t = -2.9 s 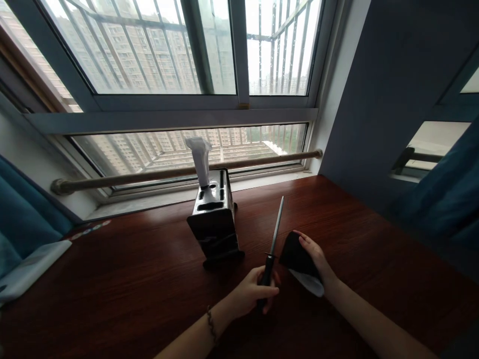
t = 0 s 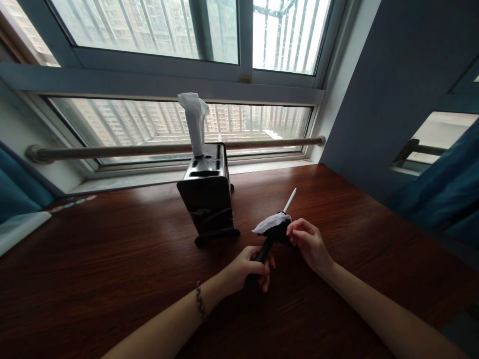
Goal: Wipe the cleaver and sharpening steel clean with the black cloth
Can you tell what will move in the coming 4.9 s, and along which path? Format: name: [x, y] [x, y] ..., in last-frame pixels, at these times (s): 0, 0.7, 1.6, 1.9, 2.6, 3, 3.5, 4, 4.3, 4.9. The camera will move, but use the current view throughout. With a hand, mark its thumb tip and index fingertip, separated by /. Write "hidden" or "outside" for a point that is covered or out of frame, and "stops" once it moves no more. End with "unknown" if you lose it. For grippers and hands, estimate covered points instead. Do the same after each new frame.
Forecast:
black-handled sharpening steel: [272, 237] [287, 239] [286, 239] [291, 242] [277, 230] [280, 234] [285, 239] [282, 239] [280, 245] [284, 244]
black cloth with white backing: [275, 228] [285, 238] [290, 222] [314, 203] [288, 228] [280, 234] [281, 240] [276, 235] [278, 240] [289, 222]
left hand: [269, 274]/[274, 268] [272, 291]/[279, 280] [271, 287]/[276, 275] [272, 291]/[276, 277] [270, 281]/[273, 268] [269, 285]/[275, 271] [269, 289]/[276, 275] [259, 277]/[274, 274] [262, 282]/[276, 279] [268, 290]/[277, 279]
right hand: [294, 231]/[293, 234] [281, 240]/[277, 232] [294, 224]/[292, 218] [321, 204]/[326, 198] [297, 224]/[292, 219] [288, 231]/[289, 217] [284, 243]/[280, 217] [288, 241]/[284, 214] [283, 249]/[278, 220] [298, 220]/[300, 207]

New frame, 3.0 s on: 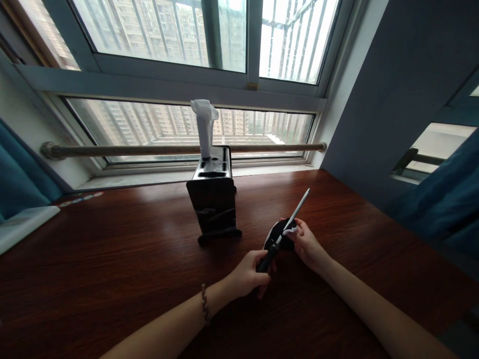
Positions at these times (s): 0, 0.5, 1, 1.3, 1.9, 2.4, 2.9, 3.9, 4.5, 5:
black-handled sharpening steel: [281, 235] [286, 240] [283, 239] [281, 245] [285, 245] [287, 245] [282, 243] [281, 238] [286, 244] [281, 241]
black cloth with white backing: [281, 235] [282, 241] [277, 236] [279, 241] [290, 224] [310, 207] [281, 234] [286, 226] [315, 206] [281, 234]
left hand: [270, 284]/[275, 271] [270, 288]/[276, 275] [260, 275]/[275, 273] [263, 281]/[277, 278] [268, 289]/[278, 279] [267, 290]/[276, 282] [266, 284]/[276, 277] [264, 280]/[276, 274] [265, 289]/[276, 281] [264, 283]/[275, 277]
right hand: [288, 232]/[290, 219] [285, 244]/[281, 219] [289, 242]/[285, 216] [284, 250]/[280, 221] [299, 222]/[301, 210] [320, 207]/[324, 202] [292, 230]/[288, 218] [295, 223]/[295, 215] [324, 206]/[330, 202] [290, 234]/[286, 221]

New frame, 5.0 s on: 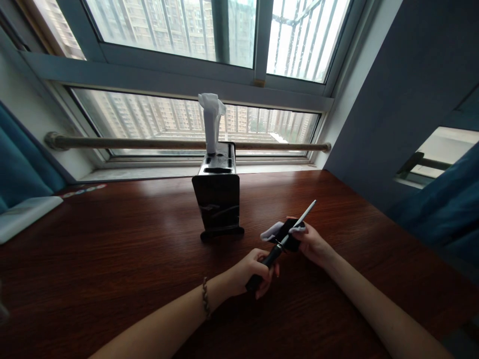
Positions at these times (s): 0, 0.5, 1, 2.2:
black cloth with white backing: [284, 233] [280, 241] [293, 226] [280, 240]
left hand: [267, 282]/[278, 276] [277, 290]/[279, 279] [276, 288]/[279, 277] [270, 280]/[277, 274]
right hand: [294, 234]/[289, 221] [284, 245]/[282, 228] [299, 222]/[300, 216] [285, 244]/[280, 230]

